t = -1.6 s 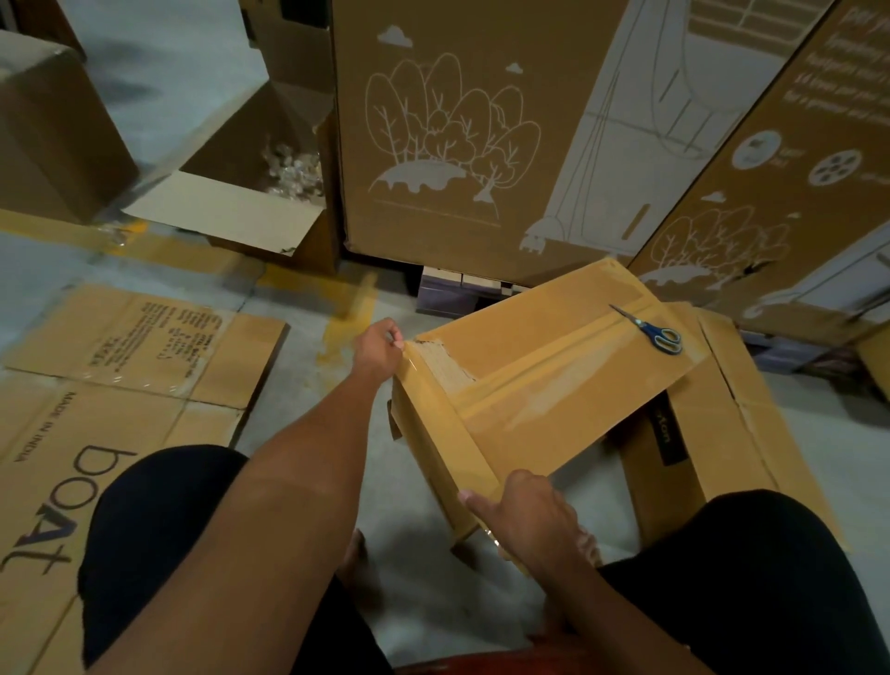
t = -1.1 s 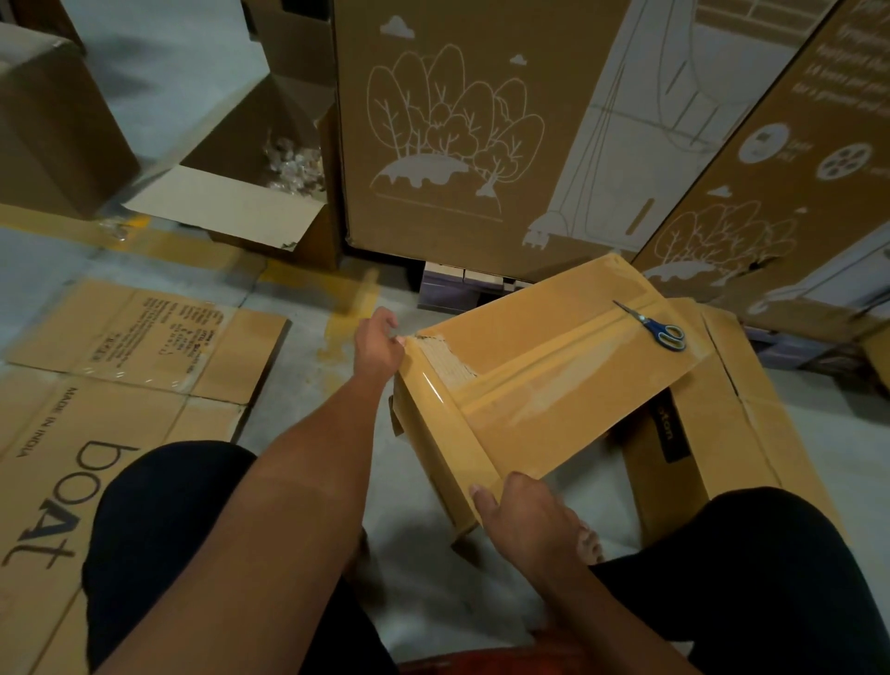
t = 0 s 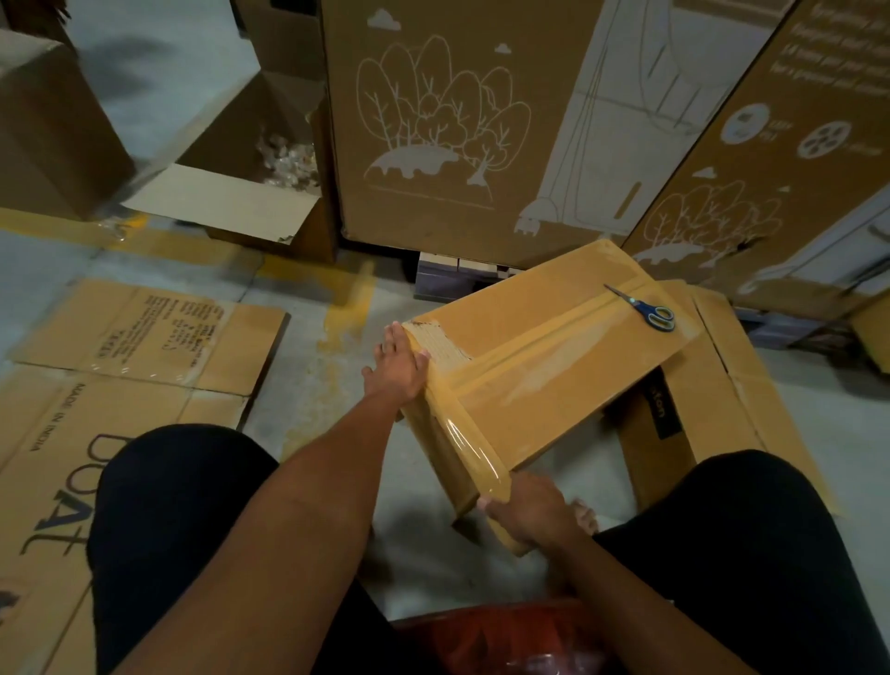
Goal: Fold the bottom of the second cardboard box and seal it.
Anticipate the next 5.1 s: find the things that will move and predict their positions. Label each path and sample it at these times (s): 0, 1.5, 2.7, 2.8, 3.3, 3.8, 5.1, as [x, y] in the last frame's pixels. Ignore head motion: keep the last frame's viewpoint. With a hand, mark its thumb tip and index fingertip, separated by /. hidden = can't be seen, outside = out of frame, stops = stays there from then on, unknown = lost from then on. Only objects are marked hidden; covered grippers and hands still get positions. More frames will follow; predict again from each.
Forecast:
blue-handled scissors: [644, 309] [644, 309] [644, 309] [644, 309] [644, 309] hidden [445, 440]
left hand: [423, 348]/[393, 324] [399, 347]/[397, 322] [563, 366]/[556, 356] [587, 358]/[580, 348] [623, 315]/[624, 305] [609, 339]/[605, 334] [510, 481]/[479, 491]
right hand: [474, 497]/[503, 488] [468, 452]/[467, 437] [545, 391]/[551, 341] [571, 377]/[578, 328] [650, 328]/[656, 311] [650, 333]/[650, 321] [469, 468]/[486, 448]

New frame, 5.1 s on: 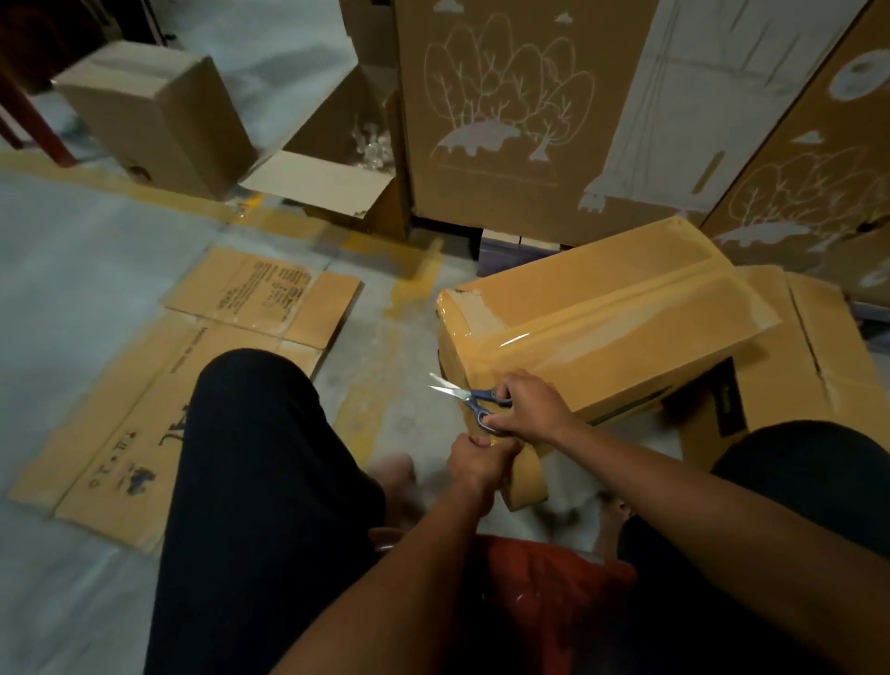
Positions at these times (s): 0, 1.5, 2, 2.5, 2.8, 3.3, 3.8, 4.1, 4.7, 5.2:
blue-handled scissors: [473, 398] [566, 447] [563, 446] [606, 391] [607, 343] [597, 345] [597, 345] [597, 345] [597, 345] [592, 337]
roll of brown packing tape: [524, 480] [524, 498] [527, 497] [572, 514] [579, 397] [536, 364] [544, 363] [550, 364] stops
left hand: [522, 438]/[494, 445] [522, 460]/[514, 462] [522, 457]/[509, 464] [582, 472]/[574, 468] [568, 371]/[572, 367] [525, 345]/[522, 327] [507, 443]/[501, 377] [512, 442]/[500, 377] [507, 441]/[499, 379] [535, 344]/[526, 352]
right hand: [485, 421]/[503, 405] [581, 463]/[595, 456] [570, 446]/[584, 454] [621, 391]/[628, 401] [606, 356]/[626, 359] [533, 374]/[555, 330] [544, 361]/[550, 331] [509, 437]/[501, 413] [512, 453]/[499, 416] [582, 354]/[603, 344]

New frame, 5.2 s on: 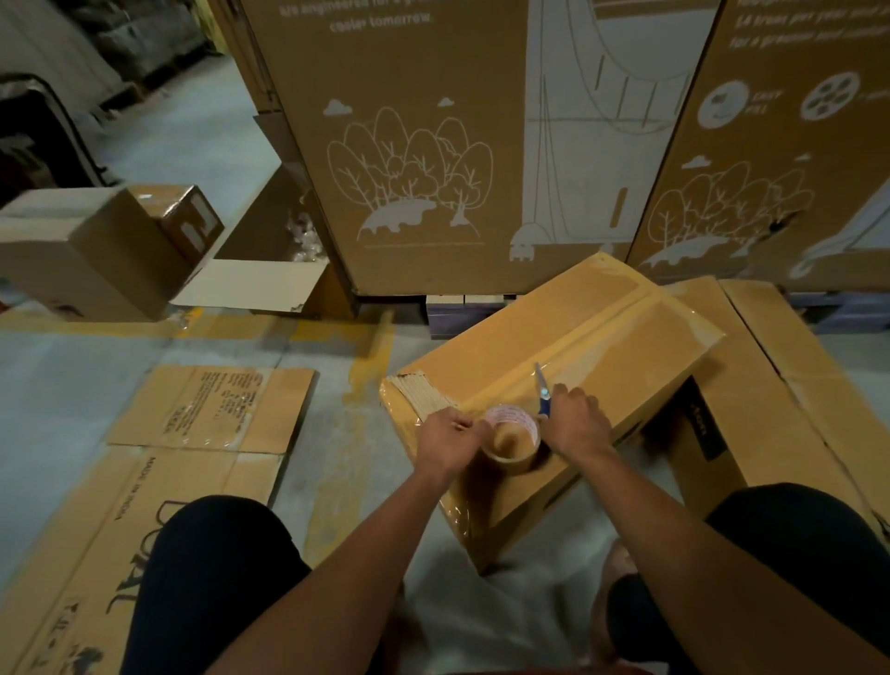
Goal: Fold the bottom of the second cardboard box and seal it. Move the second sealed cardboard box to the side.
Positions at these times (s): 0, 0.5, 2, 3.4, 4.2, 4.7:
brown Crompton cardboard box: [549, 383] [549, 383] [549, 383] [531, 375] [476, 380] [484, 370]
blue-handled scissors: [544, 395] [489, 374] [321, 458] [325, 486] [325, 486] hidden
roll of brown packing tape: [509, 437] [409, 396] [319, 501] [329, 495] [329, 495] hidden
left hand: [484, 419]/[477, 430] [380, 388]/[379, 397] [322, 465]/[311, 461] unknown
right hand: [537, 416]/[557, 399] [490, 389]/[498, 397] [349, 457]/[357, 471] [417, 507]/[405, 435] [381, 419]/[369, 338] [496, 354]/[492, 306]

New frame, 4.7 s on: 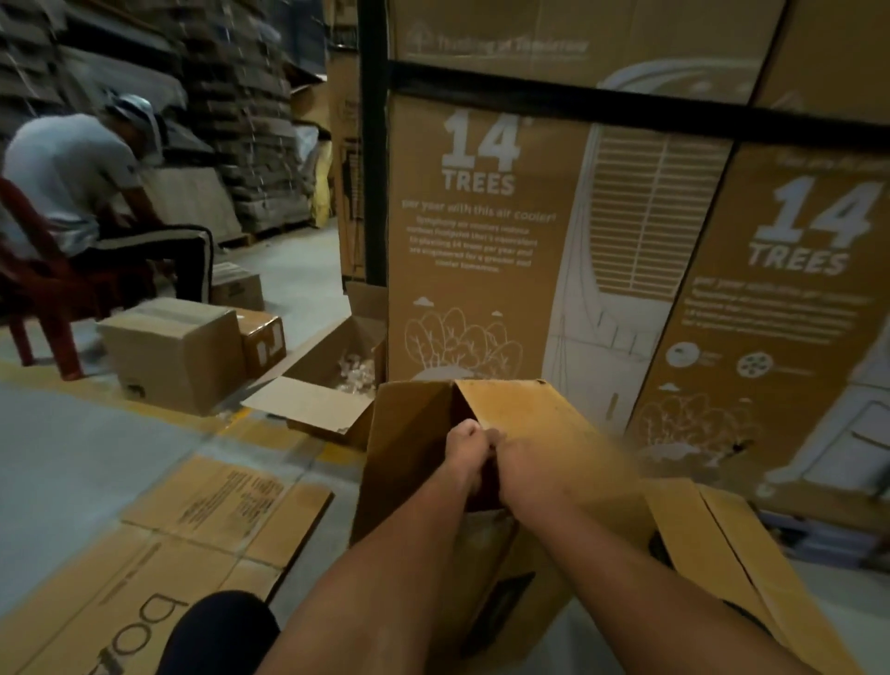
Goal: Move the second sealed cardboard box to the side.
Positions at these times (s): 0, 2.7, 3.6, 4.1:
brown Crompton cardboard box: [501, 508] [462, 600] [474, 588] [476, 586]
left hand: [501, 436]/[494, 441] [337, 560]/[287, 568] [353, 561]/[352, 558] [336, 572]/[348, 559]
right hand: [520, 487]/[520, 454] [576, 667]/[584, 665] [555, 591]/[552, 589] [549, 564]/[539, 530]

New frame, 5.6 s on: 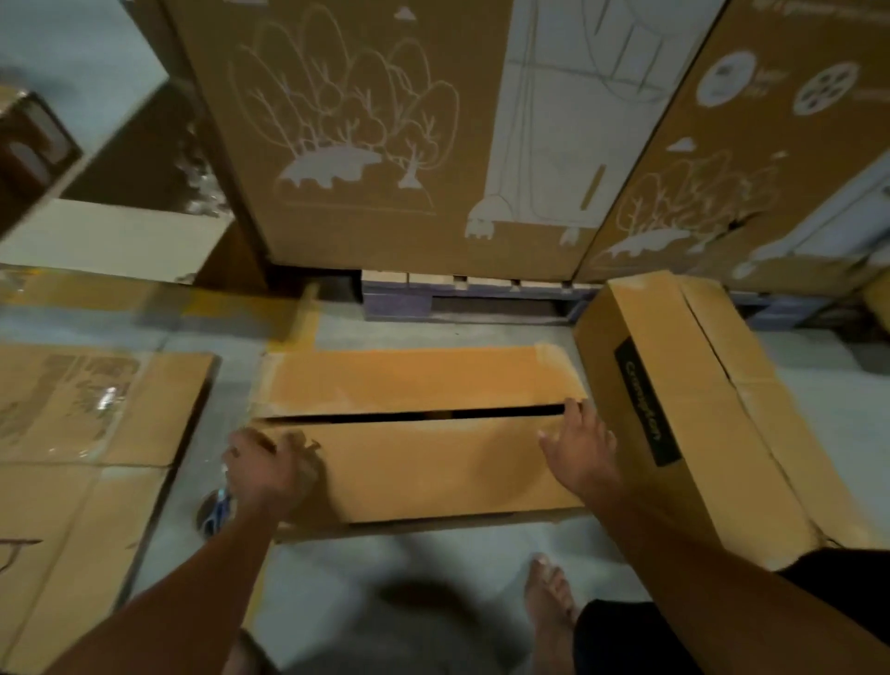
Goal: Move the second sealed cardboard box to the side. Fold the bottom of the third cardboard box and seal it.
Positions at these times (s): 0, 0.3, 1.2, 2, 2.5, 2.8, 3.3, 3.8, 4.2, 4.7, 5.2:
brown Crompton cardboard box: [424, 434] [428, 433] [675, 371] [795, 386] [832, 378] [849, 379] [841, 381] stops
flattened boAt cardboard box: [76, 487] [76, 487] [76, 487] [76, 487] [76, 487] [76, 487] [76, 487] [76, 487] [76, 487] [76, 487] outside
left hand: [287, 438]/[259, 444] [294, 416]/[257, 432] [502, 278]/[465, 254] [763, 306]/[694, 267] [781, 353]/[748, 306] [836, 417]/[773, 331] [754, 415]/[787, 301] [527, 217]/outside [90, 311]/outside [35, 508]/[44, 478] [105, 572]/[108, 561]
right hand: [540, 430]/[566, 400] [553, 403]/[586, 393] outside outside/[877, 532] outside/[871, 504] outside [798, 433]/outside [498, 300]/[550, 130] [103, 364]/[78, 255] [68, 503]/[88, 453] [110, 559]/[114, 565]

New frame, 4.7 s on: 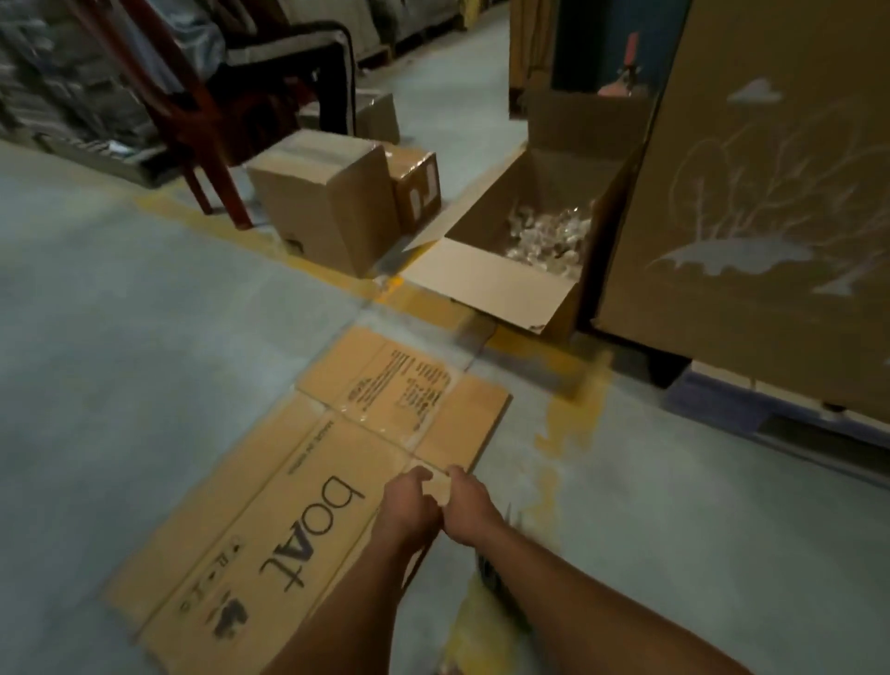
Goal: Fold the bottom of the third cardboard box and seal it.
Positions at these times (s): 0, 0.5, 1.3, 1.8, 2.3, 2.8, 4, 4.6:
flattened boAt cardboard box: [306, 522] [321, 521] [304, 520] [283, 500] outside outside outside outside
left hand: [425, 501]/[425, 473] [417, 564]/[418, 554] [369, 510]/[368, 507] [292, 476]/[303, 446] outside outside outside/[873, 499] outside/[857, 559]
right hand: [439, 504]/[450, 463] [414, 549]/[412, 555] [376, 501]/[378, 513] [449, 509]/[431, 453] outside outside outside outside

